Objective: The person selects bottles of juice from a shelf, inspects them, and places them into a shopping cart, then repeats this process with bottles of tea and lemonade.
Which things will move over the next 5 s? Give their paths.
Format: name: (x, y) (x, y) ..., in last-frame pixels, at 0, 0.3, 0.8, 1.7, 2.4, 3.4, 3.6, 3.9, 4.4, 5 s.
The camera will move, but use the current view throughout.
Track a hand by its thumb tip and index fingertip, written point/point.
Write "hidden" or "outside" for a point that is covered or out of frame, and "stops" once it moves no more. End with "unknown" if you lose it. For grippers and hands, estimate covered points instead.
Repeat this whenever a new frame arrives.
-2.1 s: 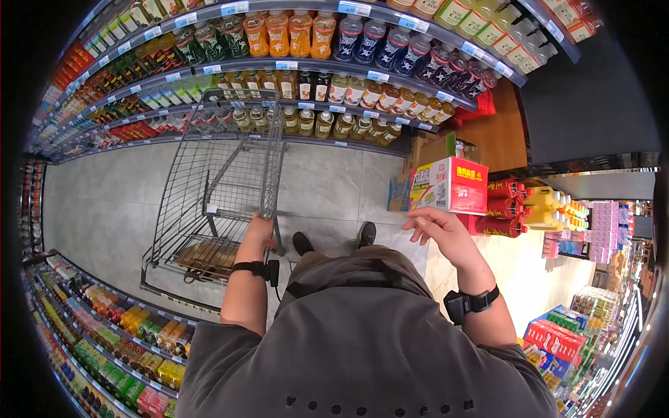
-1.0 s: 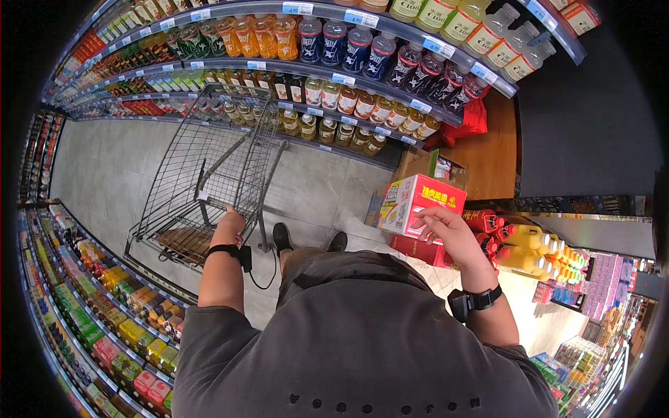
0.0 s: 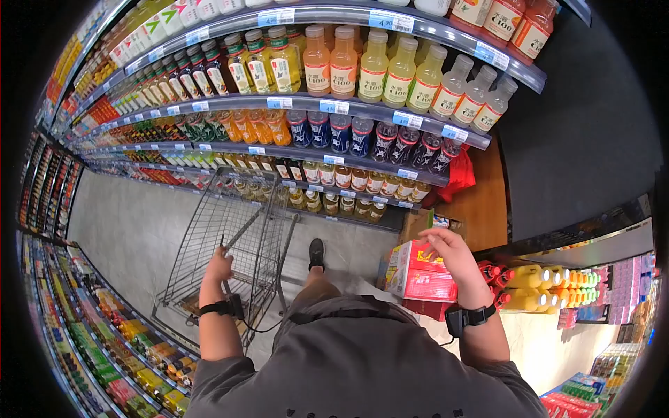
orange C100 juice bottle: (317, 63) (317, 63) (317, 63) (312, 71) (311, 178) (190, 304) (191, 311) (210, 312) (244, 296) (261, 282)
left hand: (231, 257)/(226, 249) (244, 168)/(245, 154) (301, 68)/(296, 44) (308, 67)/(304, 46) (311, 164)/(292, 139) (158, 314)/(151, 311) (165, 327)/(162, 326) (188, 327)/(190, 325) (227, 295)/(229, 304) (256, 284)/(257, 288)
right hand: (429, 239)/(420, 235) (402, 183)/(393, 178) (330, 87)/(335, 59) (325, 83)/(325, 55) (329, 201)/(314, 180) (214, 296)/(208, 289) (197, 288)/(200, 288) (206, 284)/(211, 292) (241, 286)/(246, 287) (257, 284)/(263, 286)

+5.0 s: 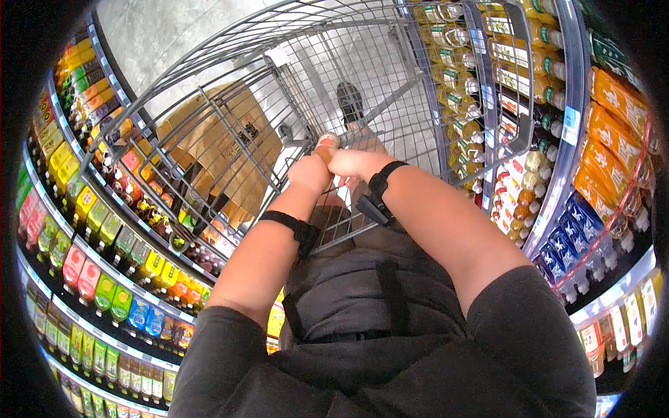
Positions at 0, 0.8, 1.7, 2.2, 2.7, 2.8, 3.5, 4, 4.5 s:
orange C100 juice bottle: (325, 150) (321, 156) (320, 167) stops
orange C100 juice bottle: (594, 348) (594, 348) (594, 348) (594, 348) (594, 348) (594, 348) (594, 348) (589, 359) (547, 389)
left hand: (325, 170)/(318, 167) (315, 175)/(308, 160) (196, 314)/(202, 311) (450, 362)/(431, 355) (558, 353)/(561, 346) (560, 356)/(564, 350) (591, 358)/(602, 356) (582, 367)/(593, 368) (542, 391)/(553, 398)
right hand: (325, 169)/(323, 161) (340, 152)/(342, 143) (478, 309)/(464, 314) (497, 337)/(486, 335) (516, 362)/(523, 356) (519, 368)/(529, 363) (561, 378)/(584, 367) (555, 382)/(579, 373) (526, 388)/(540, 385)

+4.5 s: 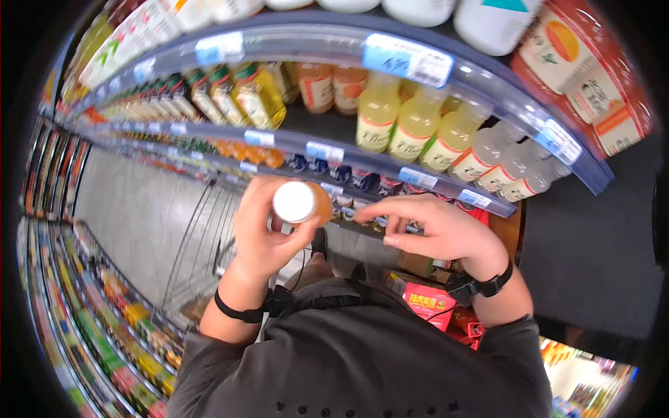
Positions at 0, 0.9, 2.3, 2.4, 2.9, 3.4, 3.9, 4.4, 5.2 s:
orange C100 juice bottle: (305, 204) (222, 337) (210, 302) (215, 298) (234, 291) (243, 289) (239, 285) (240, 288) (244, 291)
left hand: (317, 214)/(297, 185) (203, 357)/(188, 341) (193, 306)/(187, 303) (202, 299)/(196, 294) (230, 292)/(228, 295) (242, 293)/(240, 298) (236, 289)/(234, 286) (240, 292)/(238, 285) (184, 330)/(179, 322)
right hand: (388, 245)/(360, 213) (244, 350)/(230, 326) (217, 286)/(224, 289) (221, 284)/(228, 286) (230, 290)/(237, 290) (236, 292)/(240, 292) (232, 289)/(236, 287) (234, 293)/(238, 290) (221, 269)/(225, 268)

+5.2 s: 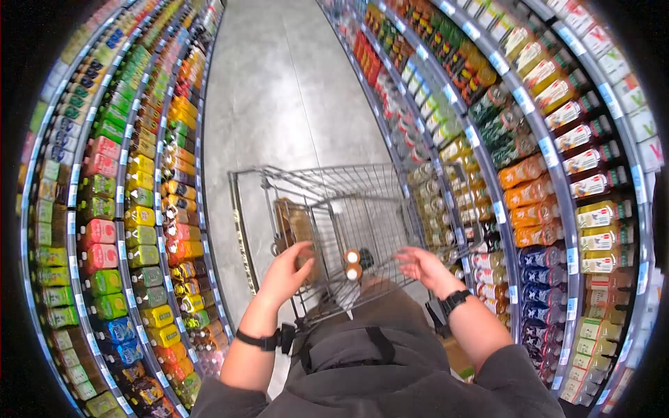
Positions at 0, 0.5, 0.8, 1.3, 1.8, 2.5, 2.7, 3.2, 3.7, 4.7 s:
yellow-green C100 lemonade bottle: (600, 329) (600, 329) (600, 329) (600, 329) (600, 329) (600, 329) (600, 329) (598, 334) (590, 357) (470, 371)
left hand: (311, 264)/(310, 245) (260, 289)/(260, 274) (308, 293)/(314, 277) (448, 303)/(460, 289) (551, 335)/(559, 327) (598, 335)/(606, 328) (604, 331)/(611, 322) (602, 339)/(606, 330) (585, 365)/(599, 356) (478, 376)/(489, 346)
right hand: (409, 251)/(403, 249) (444, 300)/(437, 291) (461, 346)/(456, 336) (493, 380)/(490, 371) (524, 405)/(525, 395) (576, 379)/(594, 363) (591, 365)/(606, 350) (593, 361)/(606, 346) (570, 384)/(589, 365) (467, 391)/(463, 367)

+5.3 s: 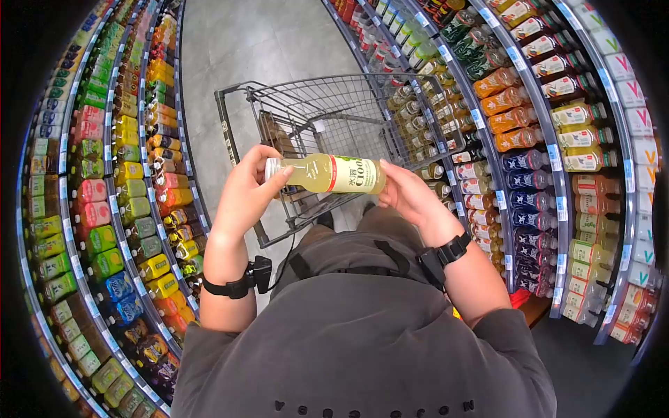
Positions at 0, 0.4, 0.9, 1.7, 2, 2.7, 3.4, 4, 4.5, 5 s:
yellow-green C100 lemonade bottle: (329, 173) (328, 167) (334, 145) (333, 152) stops
left hand: (290, 169)/(282, 161) (304, 156)/(298, 154) (336, 137)/(326, 133) (338, 152)/(328, 153) (339, 150)/(328, 149) (300, 149)/(296, 139) (370, 155)/(372, 139) (536, 222)/(541, 215) (578, 256)/(583, 254) (599, 254)/(604, 246)
right hand: (385, 162)/(366, 171) (364, 156)/(353, 166) (349, 150)/(344, 152) (343, 155)/(339, 158) (343, 156)/(340, 158) (385, 148)/(379, 146) (476, 216)/(470, 202) (540, 306)/(545, 292) (561, 314)/(571, 299) (589, 280)/(602, 273)

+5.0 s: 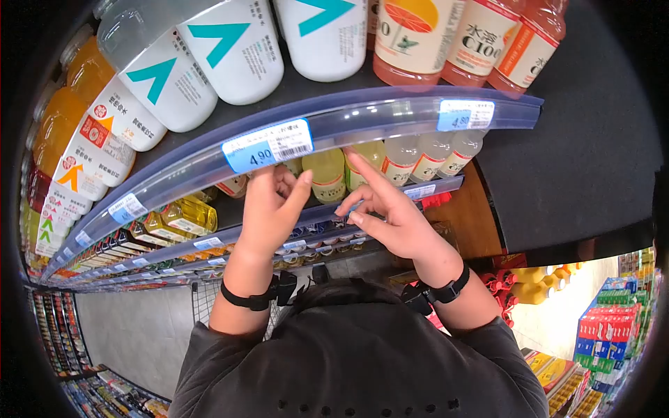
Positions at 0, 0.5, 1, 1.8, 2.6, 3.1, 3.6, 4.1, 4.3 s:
yellow-green C100 lemonade bottle: (326, 175) (326, 176) (343, 270) outside outside (237, 412) (239, 372) (249, 364) (250, 362)
left hand: (307, 176)/(294, 154) (329, 179)/(313, 165) (355, 274)/(322, 248) outside outside outside (233, 378)/(232, 380) (247, 366)/(245, 369) (249, 365)/(248, 368)
right hand: (355, 218)/(353, 154) (358, 222)/(347, 165) (376, 292)/(345, 248) (294, 416)/(266, 405) outside (231, 397)/(237, 398) (242, 364)/(243, 363) (251, 361)/(252, 359) (252, 361)/(252, 359)

